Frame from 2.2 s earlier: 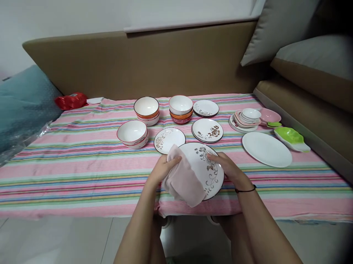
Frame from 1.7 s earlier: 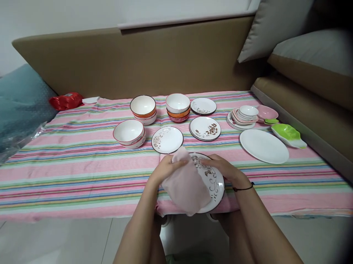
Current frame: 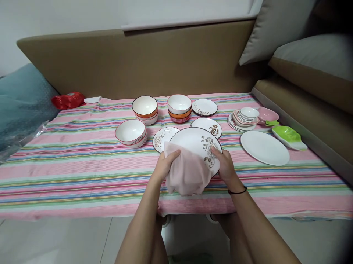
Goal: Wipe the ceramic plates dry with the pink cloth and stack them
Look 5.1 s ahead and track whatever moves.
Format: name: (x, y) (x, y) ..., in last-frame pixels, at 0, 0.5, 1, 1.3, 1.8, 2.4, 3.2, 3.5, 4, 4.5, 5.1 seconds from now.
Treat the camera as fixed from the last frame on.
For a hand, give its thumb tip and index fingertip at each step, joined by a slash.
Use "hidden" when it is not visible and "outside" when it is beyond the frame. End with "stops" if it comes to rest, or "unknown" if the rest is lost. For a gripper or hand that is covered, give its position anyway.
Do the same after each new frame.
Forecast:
large white floral plate with dark rim: (195, 154) (203, 181) (204, 193) (200, 155) (203, 143) (189, 160) (198, 143) (180, 135) (166, 133) (193, 137) (196, 156)
pink cloth: (187, 172) (192, 183) (193, 189) (191, 173) (196, 170) (173, 170) (190, 165) (183, 164) (178, 155) (187, 152) (209, 164)
left hand: (180, 150)/(180, 149) (187, 157)/(182, 161) (197, 164)/(195, 165) (182, 148)/(182, 149) (198, 153)/(194, 145) (177, 151)/(178, 148) (192, 150)/(187, 142) (177, 144)/(170, 139) (170, 142)/(166, 140) (195, 151)/(189, 143) (176, 141)/(184, 145)
right hand: (210, 147)/(205, 150) (205, 160)/(201, 164) (201, 169)/(200, 174) (214, 146)/(210, 149) (221, 146)/(213, 145) (208, 148)/(212, 159) (220, 143)/(208, 149) (209, 148)/(202, 144) (179, 165)/(176, 165) (199, 151)/(194, 148) (214, 142)/(222, 156)

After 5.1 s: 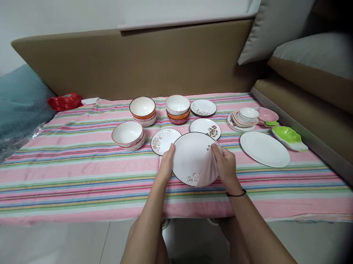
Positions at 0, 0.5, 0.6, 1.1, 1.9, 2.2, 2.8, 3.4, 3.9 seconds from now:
large white floral plate with dark rim: (195, 159) (187, 162) (189, 163) (187, 160) (177, 157) (179, 157) (181, 158) (182, 159) (180, 157)
pink cloth: (207, 167) (214, 153) (204, 169) (193, 155) (204, 160) (188, 166) (191, 168) (184, 163) (184, 159)
left hand: (174, 144)/(183, 147) (170, 144)/(177, 149) (171, 145)/(179, 150) (167, 144)/(174, 147) (156, 147)/(165, 151) (157, 146)/(166, 150) (160, 146)/(168, 149) (160, 147)/(168, 149) (158, 145)/(166, 149)
right hand: (213, 144)/(221, 158) (226, 147)/(215, 140) (202, 157)/(192, 148) (184, 164)/(184, 156) (185, 167)/(179, 157) (174, 177)/(165, 166) (177, 175)/(167, 163) (185, 164)/(182, 164) (186, 163)/(185, 148)

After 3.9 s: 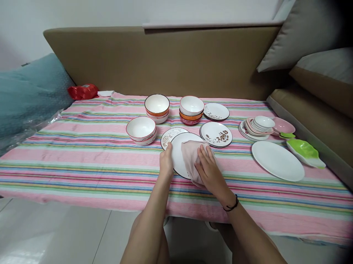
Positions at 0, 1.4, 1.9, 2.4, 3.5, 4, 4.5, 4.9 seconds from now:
large white floral plate with dark rim: (190, 156) (198, 197) (201, 210) (187, 172) (189, 156) (187, 154) (194, 165) (194, 166)
pink cloth: (195, 159) (212, 194) (217, 199) (200, 161) (191, 144) (187, 151) (200, 165) (200, 164)
left hand: (171, 142)/(177, 147) (207, 178)/(202, 176) (211, 188)/(208, 186) (182, 150)/(183, 156) (173, 144)/(174, 146) (169, 142)/(172, 145) (173, 141)/(181, 145) (180, 145)/(184, 152)
right hand: (196, 163)/(196, 148) (206, 155)/(200, 152) (207, 149)/(203, 145) (218, 150)/(214, 149) (215, 153)/(211, 152) (222, 152)/(217, 152) (213, 149)/(208, 149) (214, 153)/(210, 145)

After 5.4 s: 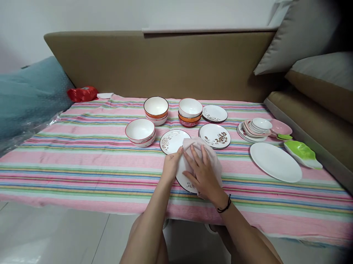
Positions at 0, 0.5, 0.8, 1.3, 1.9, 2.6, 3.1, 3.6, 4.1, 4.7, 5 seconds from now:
large white floral plate with dark rim: (197, 168) (195, 167) (192, 171) (192, 170) (193, 163) (194, 169) (190, 163) (202, 173) (177, 156) (179, 156) (190, 159)
pink cloth: (202, 164) (198, 166) (198, 170) (197, 169) (206, 165) (209, 167) (208, 167) (219, 167) (230, 168) (221, 178) (224, 177)
left hand: (184, 148)/(186, 157) (185, 149)/(184, 160) (184, 151)/(183, 161) (181, 150)/(184, 156) (173, 146)/(180, 149) (178, 147)/(185, 151) (168, 146)/(178, 147) (175, 150)/(186, 151) (154, 145)/(164, 142) (158, 145)/(167, 142) (168, 146)/(175, 145)
right hand: (184, 171)/(183, 152) (197, 160)/(200, 144) (209, 155)/(207, 143) (210, 154)/(209, 149) (209, 153)/(205, 154) (214, 152)/(212, 158) (219, 151)/(201, 152) unknown

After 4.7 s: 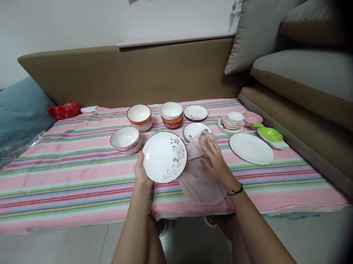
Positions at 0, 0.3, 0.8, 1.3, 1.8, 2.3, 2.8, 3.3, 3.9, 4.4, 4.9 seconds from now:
large white floral plate with dark rim: (164, 158) (174, 159) (210, 142) (257, 146) (257, 147) (256, 148) (251, 146) stops
pink cloth: (202, 172) (203, 171) (203, 171) (203, 171) (203, 171) (203, 171) (203, 171) (203, 171) (200, 170) (197, 169) (194, 176)
left hand: (142, 151)/(152, 147) (152, 151)/(160, 148) (183, 156)/(187, 155) (185, 162)/(185, 162) (183, 158)/(183, 162) (183, 158)/(183, 161) (183, 158)/(182, 161) (165, 152)/(164, 153) (178, 158)/(180, 154) (173, 148)/(173, 153) (190, 162)/(197, 163)
right hand: (204, 158)/(199, 148) (199, 156)/(193, 156) (223, 149)/(224, 154) (263, 155)/(265, 157) (264, 155)/(266, 157) (261, 156)/(266, 165) (255, 154)/(259, 165) (255, 157)/(257, 168) (214, 151)/(216, 161) (189, 159)/(187, 162) unknown

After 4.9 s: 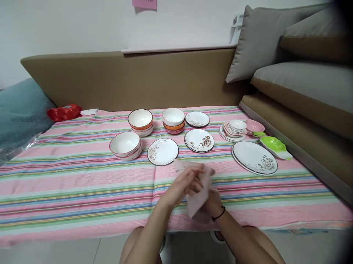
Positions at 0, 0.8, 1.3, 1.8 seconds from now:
pink cloth: (200, 189) (197, 181) (202, 174) (190, 207)
left hand: (194, 172)/(201, 172) (177, 163)/(182, 161) (203, 184)/(200, 191) (189, 178)/(185, 186)

